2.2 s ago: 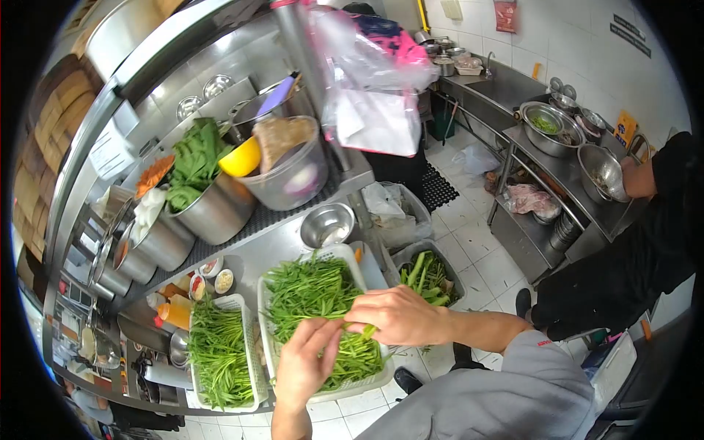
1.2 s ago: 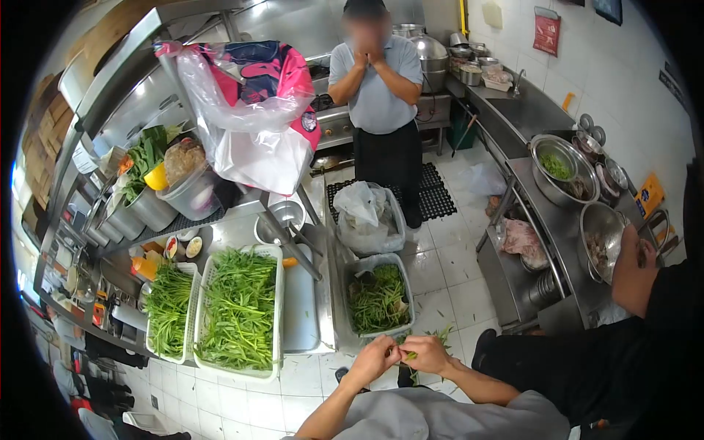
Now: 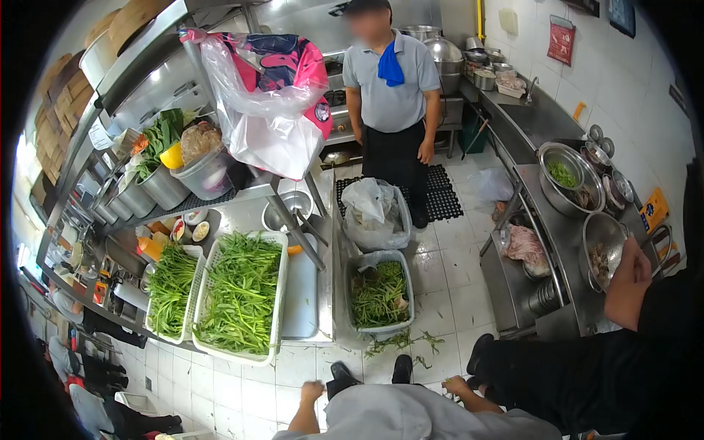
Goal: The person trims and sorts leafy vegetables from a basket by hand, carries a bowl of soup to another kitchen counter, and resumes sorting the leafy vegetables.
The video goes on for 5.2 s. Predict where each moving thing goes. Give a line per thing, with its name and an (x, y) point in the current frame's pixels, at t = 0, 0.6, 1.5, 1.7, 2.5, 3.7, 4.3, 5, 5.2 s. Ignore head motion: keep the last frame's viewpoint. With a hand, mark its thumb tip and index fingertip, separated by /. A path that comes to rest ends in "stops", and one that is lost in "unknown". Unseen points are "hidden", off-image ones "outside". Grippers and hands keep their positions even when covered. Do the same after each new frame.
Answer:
bunch of leafy green stalks: (452, 393) (449, 378) (444, 380) (446, 383) (442, 290) hidden hidden hidden hidden
left hand: (323, 382)/(325, 390) (331, 403)/(337, 411) (351, 365)/(350, 372) (351, 370)/(349, 375) (385, 382)/(382, 380) (362, 387)/(361, 383) (337, 386)/(337, 384) (341, 390)/(344, 387) (301, 392)/(312, 387)
right hand: (440, 384)/(445, 386) (433, 364)/(441, 362) (434, 368)/(440, 373) (434, 369)/(440, 374) (458, 281)/(457, 232) (416, 361)/(414, 356) (309, 269)/(308, 253) (402, 367)/(404, 362) (418, 429)/(419, 428)

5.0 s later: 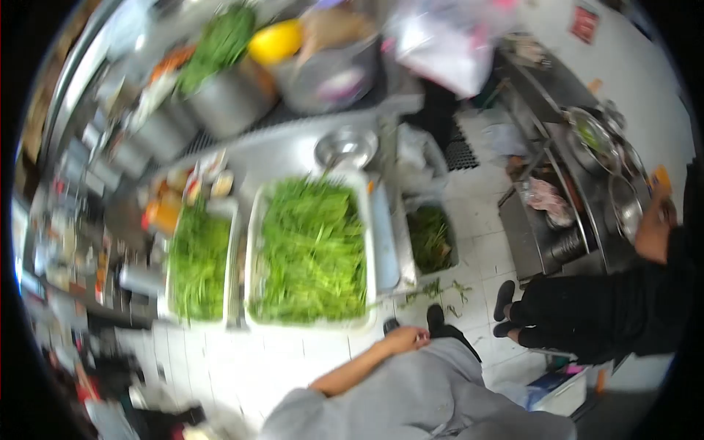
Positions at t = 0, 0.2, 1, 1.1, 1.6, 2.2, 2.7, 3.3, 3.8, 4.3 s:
bunch of leafy green stalks: hidden hidden (469, 257) (446, 238) (481, 210) (502, 265) (507, 274) (512, 281) (504, 262) (478, 259)
leafy green stalk: hidden hidden (285, 204) (308, 203) (463, 213) hidden hidden hidden hidden hidden
left hand: (428, 343)/(426, 339) (432, 350)/(438, 341) (284, 220)/(281, 211) (308, 214)/(305, 207) (450, 195)/(445, 178) (470, 277)/(468, 272) (483, 280)/(480, 279) (378, 225)/(379, 214) (298, 187)/(297, 183) (395, 212)/(390, 196)
right hand: (479, 308)/(479, 304) (482, 374)/(481, 373) (464, 243)/(459, 235) (442, 229)/(436, 221) (460, 195)/(455, 193) (475, 273)/(477, 269) (487, 280)/(492, 278) (515, 249)/(509, 251) (517, 239)/(508, 234) (471, 237)/(469, 231)

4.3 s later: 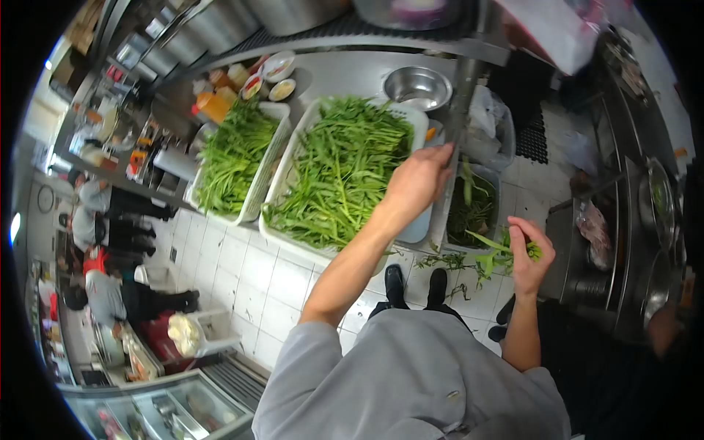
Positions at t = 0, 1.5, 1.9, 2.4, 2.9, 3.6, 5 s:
bunch of leafy green stalks: (508, 255) (482, 269) (504, 295) (533, 273) (532, 288) (533, 287) (516, 278)
left hand: (444, 166)/(445, 147) (457, 235)/(463, 227) (472, 285)/(473, 277) (486, 219)/(487, 210) (327, 198)/(331, 191) (312, 205)/(311, 195) (293, 196)/(290, 187)
right hand: (511, 229)/(512, 221) (466, 243)/(468, 234) (478, 287)/(482, 282) (527, 254)/(530, 248) (551, 262)/(546, 259) (543, 254)/(540, 253) (517, 247)/(514, 247)

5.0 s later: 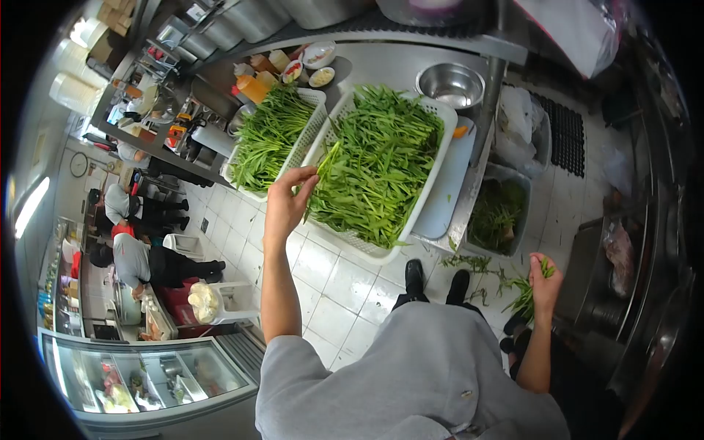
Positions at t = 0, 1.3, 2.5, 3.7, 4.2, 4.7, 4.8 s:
bunch of leafy green stalks: (528, 289) (541, 301) (596, 288) (556, 278) (543, 307) (533, 320) (536, 324)
left hand: (316, 179)/(314, 170) (495, 280)/(500, 274) (576, 237)/(581, 230) (331, 194)/(332, 187) (351, 176)/(353, 169) (370, 147)/(371, 141) (372, 139)/(375, 132)
right hand: (534, 257)/(531, 256) (503, 287)/(506, 282) (622, 265)/(615, 260) (596, 260)/(592, 254) (574, 277)/(570, 276) (566, 290)/(559, 292) (568, 296)/(561, 298)

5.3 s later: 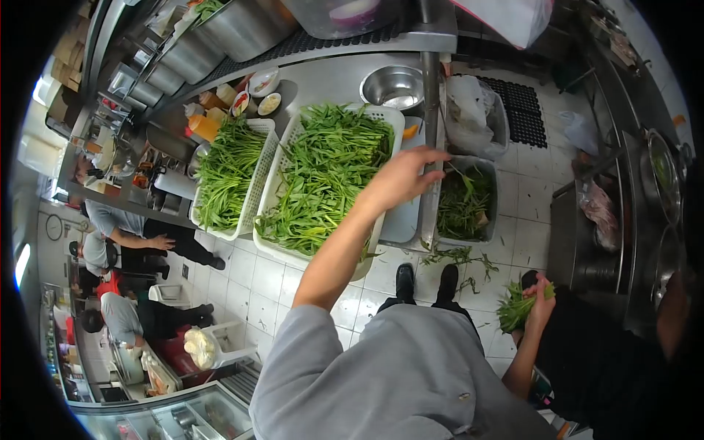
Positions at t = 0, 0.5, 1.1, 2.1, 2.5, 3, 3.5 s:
bunch of leafy green stalks: (519, 305) (530, 269) (414, 256) (400, 247) (391, 249) stops
left hand: (436, 174)/(442, 157) (328, 186)/(330, 178) (390, 221)/(395, 212) (384, 205)/(391, 198) (380, 202)/(389, 189) (381, 205)/(391, 198) (386, 203)/(392, 197)
right hand: (543, 279)/(538, 275) (536, 235)/(530, 235) (404, 219)/(409, 205) (393, 196)/(390, 205) (376, 207)/(385, 194) (372, 215)/(383, 196) (375, 215)/(385, 197)

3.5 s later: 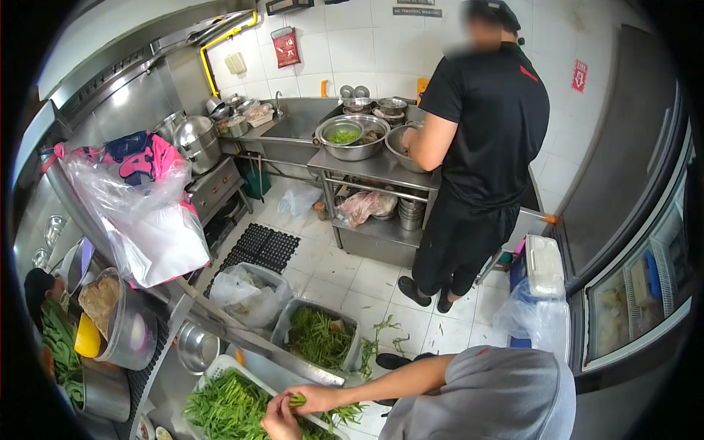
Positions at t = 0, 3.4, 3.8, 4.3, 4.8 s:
bunch of leafy green stalks: (328, 408) (405, 324) (317, 294) (342, 304) (391, 317)
leafy green stalk: hidden hidden (277, 344) (317, 310) hidden
left hand: (284, 400)/(282, 394) outside/(214, 435) (275, 362)/(265, 354) (279, 323)/(272, 309) (368, 353)/(363, 351)
right hand: (295, 412)/(283, 399) (374, 313)/(383, 316) (297, 317)/(283, 308) (307, 314)/(303, 312) (375, 351)/(373, 346)

